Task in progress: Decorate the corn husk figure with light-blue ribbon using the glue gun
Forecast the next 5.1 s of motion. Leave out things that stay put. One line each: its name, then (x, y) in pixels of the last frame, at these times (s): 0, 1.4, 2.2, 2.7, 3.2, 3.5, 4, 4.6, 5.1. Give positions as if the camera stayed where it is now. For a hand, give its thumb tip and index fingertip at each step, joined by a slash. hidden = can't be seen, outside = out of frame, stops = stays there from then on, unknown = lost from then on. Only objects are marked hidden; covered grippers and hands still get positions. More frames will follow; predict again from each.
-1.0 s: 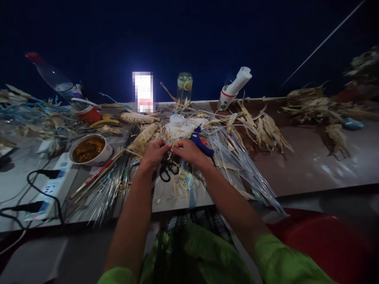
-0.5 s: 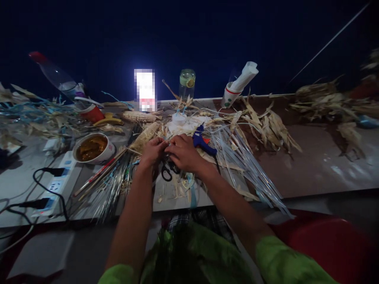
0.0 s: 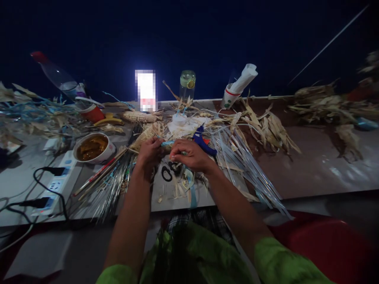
blue hot glue gun: (203, 141) (203, 141) (203, 141) (203, 141) (200, 141) (199, 141) (222, 133) (216, 132) (202, 147)
small corn husk figure: (165, 144) (173, 141) (170, 143) (170, 143) (168, 141) (167, 141) stops
left hand: (168, 139)/(162, 144) (176, 144)/(177, 142) (175, 144)/(169, 146) (173, 144)/(168, 145) (173, 142)/(167, 144) (172, 142)/(167, 144) (172, 142)/(166, 144) (172, 141)/(165, 142) (168, 141)/(163, 143)
right hand: (171, 157)/(173, 160) (175, 147)/(177, 150) (177, 142)/(178, 146) (179, 144)/(178, 145) unknown

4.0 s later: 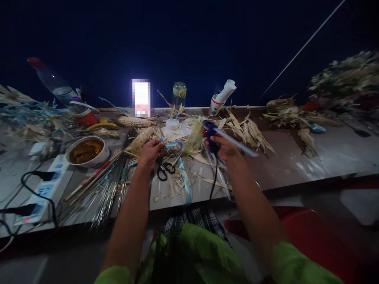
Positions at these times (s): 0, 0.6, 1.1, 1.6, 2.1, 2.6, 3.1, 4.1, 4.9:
blue hot glue gun: (210, 134) (206, 133) (194, 147) (191, 147) (190, 148) (189, 149) (190, 147) (189, 148) (191, 143)
right hand: (210, 139)/(206, 134) (199, 137)/(198, 138) (190, 155)/(187, 155) (187, 157)/(181, 153) (186, 158)/(180, 154) (186, 158)/(180, 154) (186, 156)/(181, 154) (186, 157)/(182, 155) (192, 138)/(190, 137)

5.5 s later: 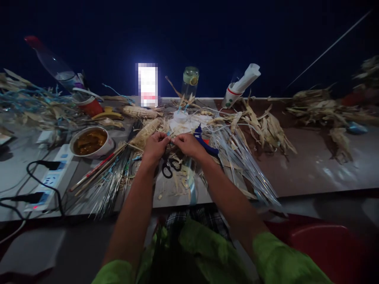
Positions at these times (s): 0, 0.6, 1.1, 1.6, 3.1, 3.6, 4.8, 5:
left hand: (171, 138)/(168, 140) (176, 137)/(169, 139) (177, 139)/(173, 140) (178, 139)/(171, 142) (176, 139)/(171, 139) (178, 141)/(176, 139) (174, 138)/(171, 142) (176, 139)/(171, 142)
right hand: (173, 140)/(177, 147) (172, 144)/(173, 148) (174, 143)/(175, 146) (174, 145)/(172, 147) (178, 132)/(178, 142) (181, 144)/(177, 144) (176, 146)/(176, 144) (175, 143)/(177, 146)

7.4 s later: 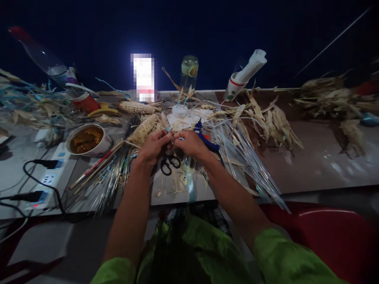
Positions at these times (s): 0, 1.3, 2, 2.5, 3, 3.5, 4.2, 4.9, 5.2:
black-handled scissors: (168, 162) (168, 162) (166, 162) (179, 160) (192, 165) (179, 172) (169, 173) stops
small corn husk figure: (168, 130) (156, 126) (159, 126) (155, 125) (157, 125) (155, 125) (158, 127) (167, 131) (169, 133)
light-blue ribbon: (189, 170) (192, 150) (195, 147) (195, 147) (189, 152) (190, 151) (184, 152) (189, 158) (189, 157)
left hand: (174, 135)/(172, 137) (162, 130)/(160, 129) (164, 132)/(164, 131) (160, 130)/(161, 129) (163, 131)/(164, 130) (160, 129)/(160, 129) (163, 131)/(163, 131) (173, 138)/(171, 137) (175, 140)/(174, 140)
right hand: (176, 141)/(174, 143) (191, 116)/(192, 119) (163, 164)/(165, 167) (185, 167)/(180, 162) (190, 174)/(186, 170) (182, 181)/(184, 176) (183, 162)/(177, 161) (206, 144)/(206, 132) (204, 147)/(203, 138)

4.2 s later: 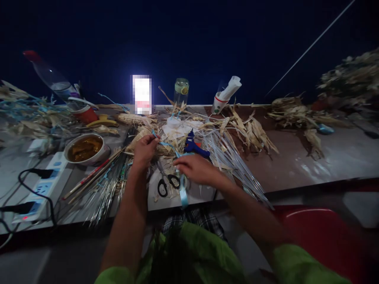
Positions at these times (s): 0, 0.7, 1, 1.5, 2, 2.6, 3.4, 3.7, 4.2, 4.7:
blue hot glue gun: (193, 146) (192, 145) (192, 144) (222, 131) (208, 144) (192, 160) (192, 159) (191, 159) (195, 158) (199, 154)
small corn husk figure: (156, 136) (164, 139) (166, 141) (166, 142) (163, 140) (163, 140) (162, 140) stops
light-blue ribbon: (179, 157) (184, 162) (184, 162) (179, 151) (175, 147) (174, 145) stops
left hand: (160, 139)/(160, 139) (170, 145)/(168, 144) (171, 147)/(170, 147) (171, 148)/(169, 148) (168, 144)/(166, 146) (168, 143)/(166, 146) (166, 142)/(164, 145) stops
right hand: (179, 166)/(173, 165) (198, 151)/(198, 141) (197, 153)/(196, 146) (222, 132)/(215, 130) unknown

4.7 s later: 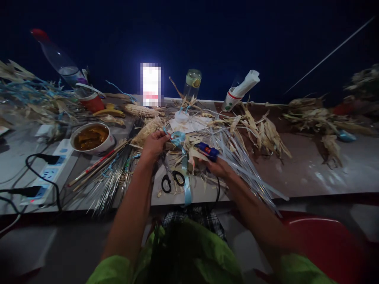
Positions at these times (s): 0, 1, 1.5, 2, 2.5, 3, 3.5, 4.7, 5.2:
blue hot glue gun: (208, 152) (207, 134) stops
small corn husk figure: (166, 133) (173, 134) (175, 137) (179, 134) (174, 137) (175, 134) (173, 137) (171, 137) (161, 133)
light-blue ribbon: (179, 141) (182, 147) (182, 147) (182, 147) (182, 149) (181, 147) (182, 148) (180, 144) (177, 142)
left hand: (172, 136)/(169, 138) (176, 138)/(173, 140) (182, 144)/(181, 146) (181, 144)/(176, 145) (180, 140)/(170, 142) (179, 139)/(175, 138) (179, 142)/(174, 143) (176, 139)/(175, 139) (170, 134)/(167, 133)
right hand: (196, 157)/(195, 156) (180, 147)/(176, 145) (182, 144)/(184, 146) (180, 142)/(183, 144) (177, 144)/(180, 145) (178, 143)/(180, 144) (178, 144)/(180, 146) (179, 142)/(180, 143) (174, 162)/(175, 163)

